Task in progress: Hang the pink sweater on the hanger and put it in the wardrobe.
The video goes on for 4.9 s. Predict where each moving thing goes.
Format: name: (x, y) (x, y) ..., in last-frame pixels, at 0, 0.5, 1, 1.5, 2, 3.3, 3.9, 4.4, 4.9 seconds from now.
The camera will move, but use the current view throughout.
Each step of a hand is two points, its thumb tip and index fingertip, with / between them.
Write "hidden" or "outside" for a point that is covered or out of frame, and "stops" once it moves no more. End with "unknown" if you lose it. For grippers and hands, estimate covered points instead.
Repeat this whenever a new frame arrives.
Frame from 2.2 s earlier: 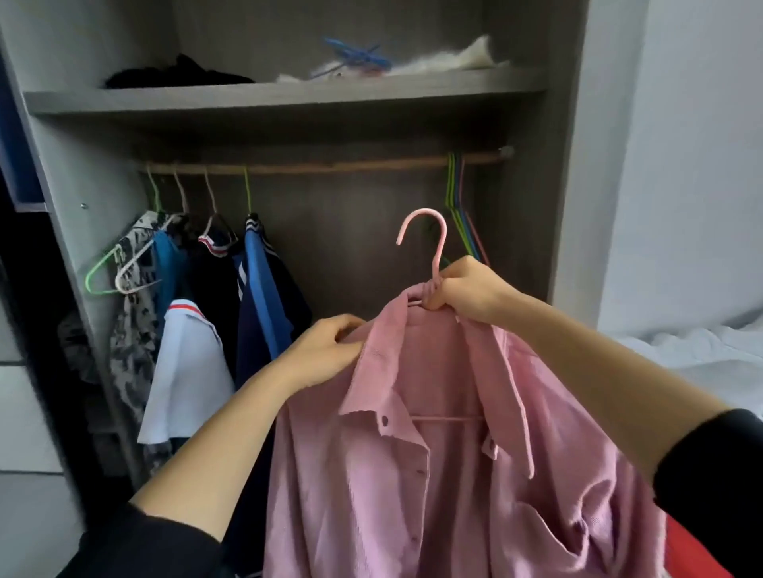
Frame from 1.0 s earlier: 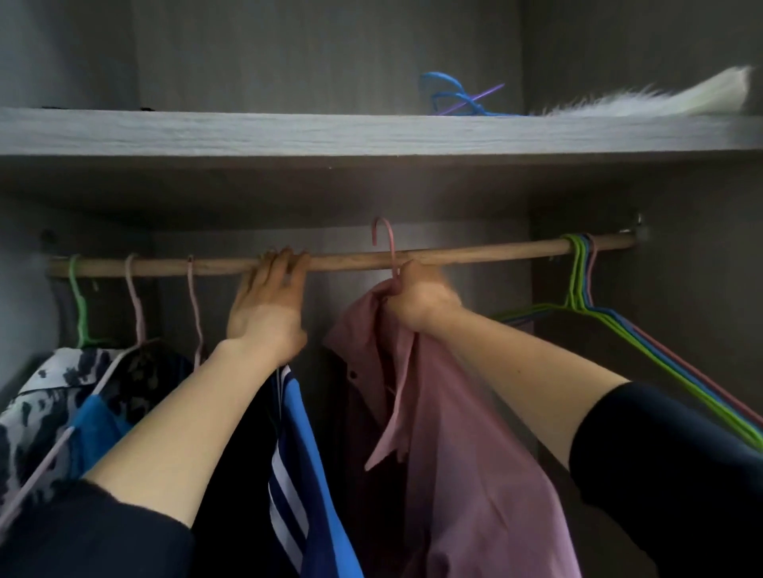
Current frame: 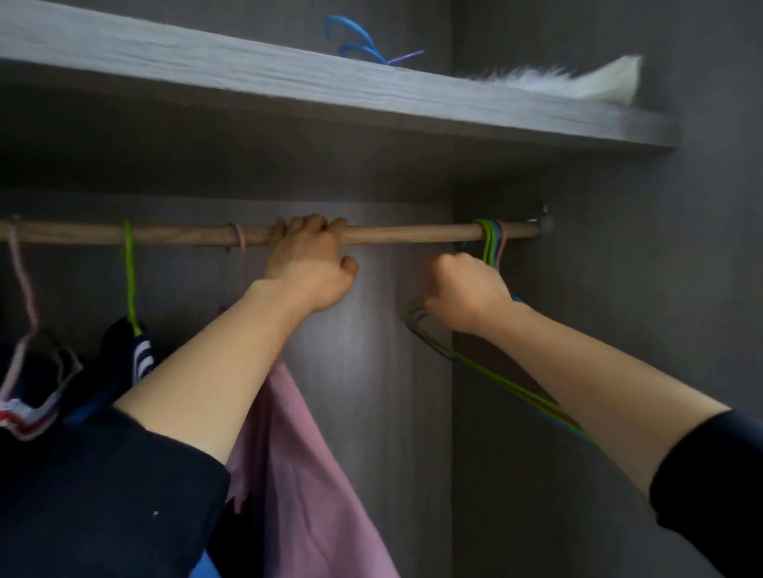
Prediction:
green hanger: (486, 256) (485, 327) (444, 312) (615, 510) hidden hidden hidden hidden hidden
left hand: (350, 251)/(341, 216) (343, 262)/(336, 226) (347, 266)/(340, 217) (476, 383)/(451, 329) unknown
right hand: (425, 287)/(432, 276) (489, 306)/(491, 289) (431, 276)/(447, 298) (580, 442)/(564, 427) unknown

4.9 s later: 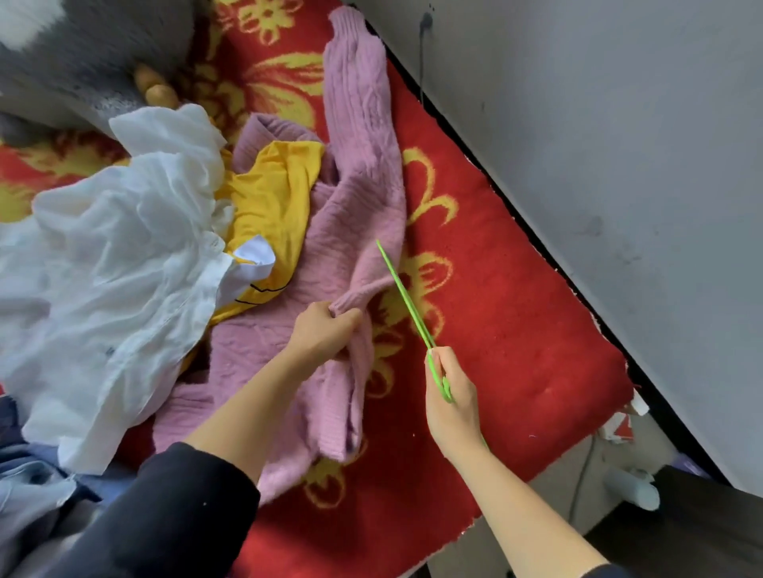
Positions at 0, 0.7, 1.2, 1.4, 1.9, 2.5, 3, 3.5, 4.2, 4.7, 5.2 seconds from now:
pink knit sweater: (322, 286) (277, 387) hidden hidden outside (353, 470) (370, 480) (342, 486) (332, 513) outside hidden

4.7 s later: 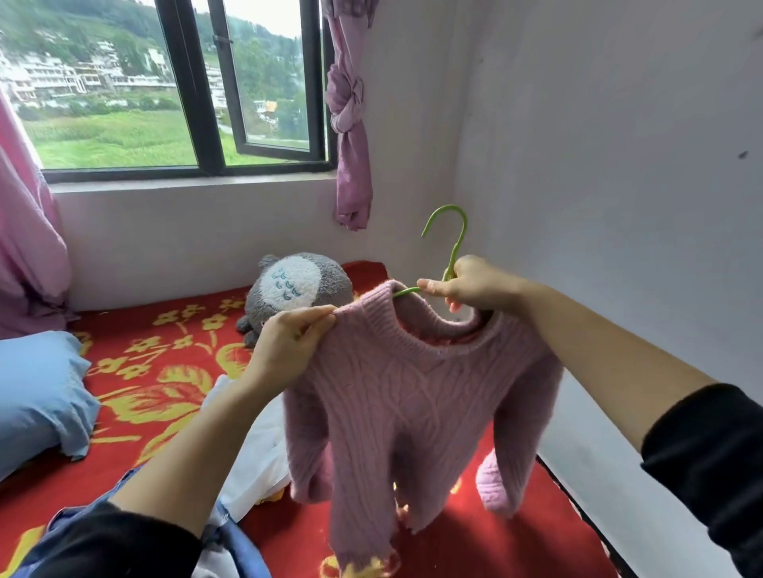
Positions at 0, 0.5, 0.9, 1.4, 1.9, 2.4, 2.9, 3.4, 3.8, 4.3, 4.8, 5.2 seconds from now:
green hanger: (446, 284) (429, 198) (293, 233) hidden hidden hidden hidden hidden hidden hidden hidden hidden
pink knit sweater: (411, 399) (381, 377) (354, 476) outside hidden hidden hidden hidden hidden hidden hidden hidden
left hand: (332, 318)/(336, 310) (244, 228)/(256, 224) (231, 457)/(204, 366) unknown
right hand: (413, 283)/(447, 303) (381, 201)/(434, 225) (241, 243)/(306, 276) unknown

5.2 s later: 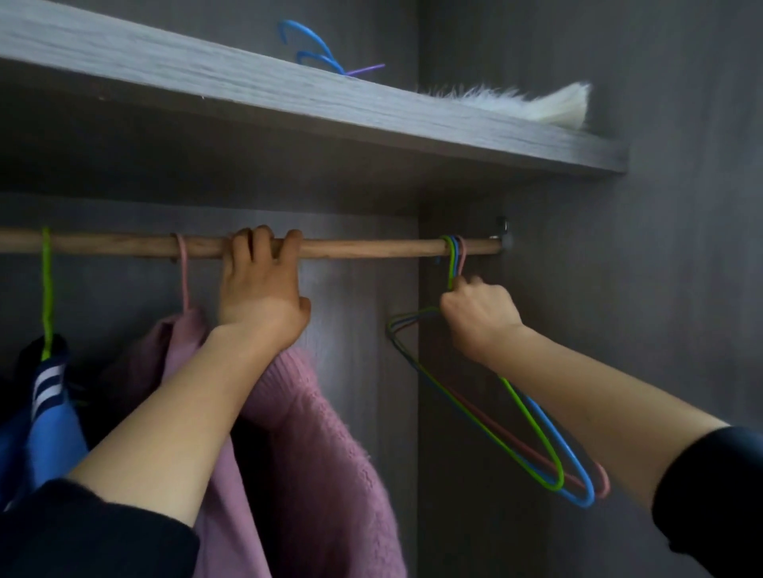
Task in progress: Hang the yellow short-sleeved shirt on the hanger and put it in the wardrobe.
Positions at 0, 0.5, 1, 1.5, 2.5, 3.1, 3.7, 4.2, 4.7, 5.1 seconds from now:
green hanger: (459, 346) (423, 336) (481, 412) hidden hidden hidden hidden hidden hidden hidden
left hand: (298, 299)/(292, 233) (301, 299)/(292, 231) (369, 321)/(337, 264) outside unknown
right hand: (458, 311)/(450, 301) (404, 290)/(416, 301) (455, 347)/(449, 353) unknown

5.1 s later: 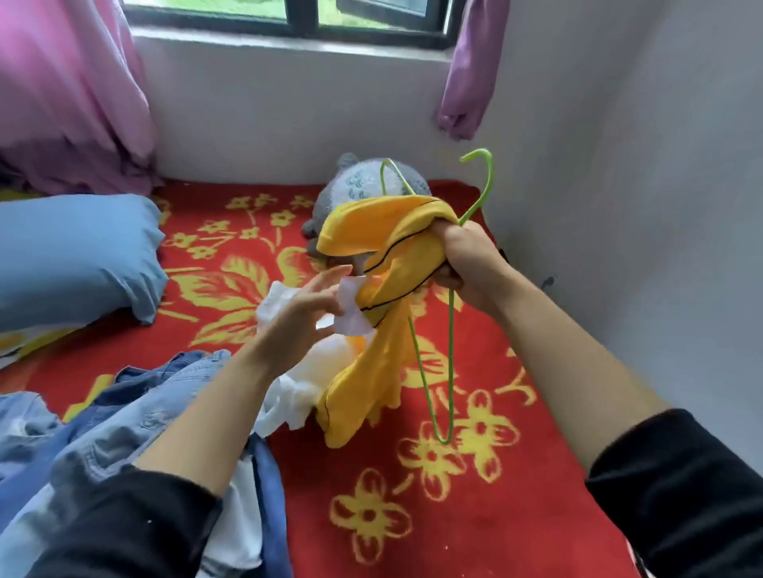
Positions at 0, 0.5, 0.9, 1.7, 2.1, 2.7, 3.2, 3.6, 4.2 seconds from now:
green hanger: (435, 280) (508, 242) (456, 366) (489, 327) (551, 295) (518, 187) (434, 282) (474, 295) (413, 255)
yellow short-sleeved shirt: (381, 298) (403, 383) (379, 401) (393, 392) (402, 364) (350, 398) (366, 381) (391, 378) (383, 401)
left hand: (346, 309)/(359, 268) (380, 221)/(394, 208) (367, 243)/(405, 229) (407, 167)/(370, 208) (348, 200)/(340, 221) (389, 227)/(376, 255) (299, 180)/(296, 182) (246, 241)/(254, 220) (298, 236)/(303, 221)
right hand: (425, 224)/(432, 238) (445, 163)/(444, 188) (393, 327)/(409, 329) (425, 323)/(434, 337) (513, 265)/(509, 270) (591, 151)/(556, 193) (462, 270)/(461, 310) (464, 290)/(470, 323) (405, 227)/(410, 249)

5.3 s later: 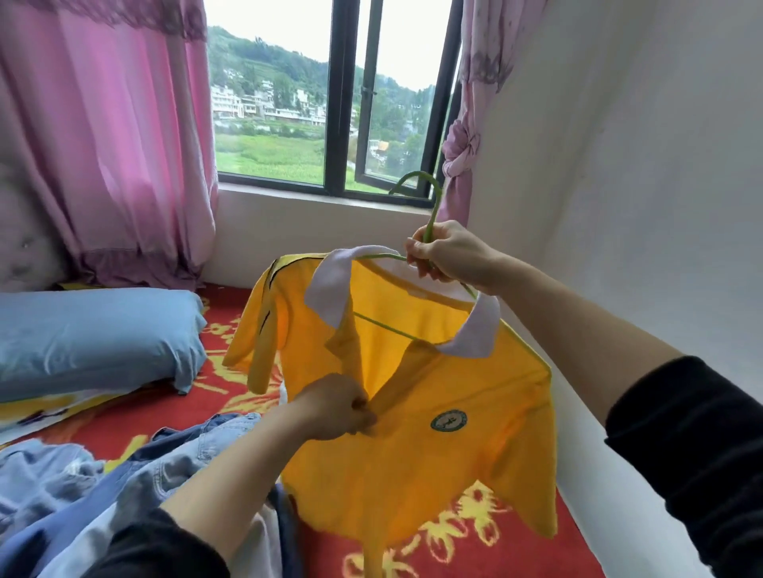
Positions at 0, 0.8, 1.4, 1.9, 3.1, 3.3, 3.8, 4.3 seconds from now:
green hanger: (423, 268) outside hidden hidden hidden hidden hidden hidden
yellow short-sleeved shirt: (405, 411) outside hidden hidden hidden hidden hidden hidden

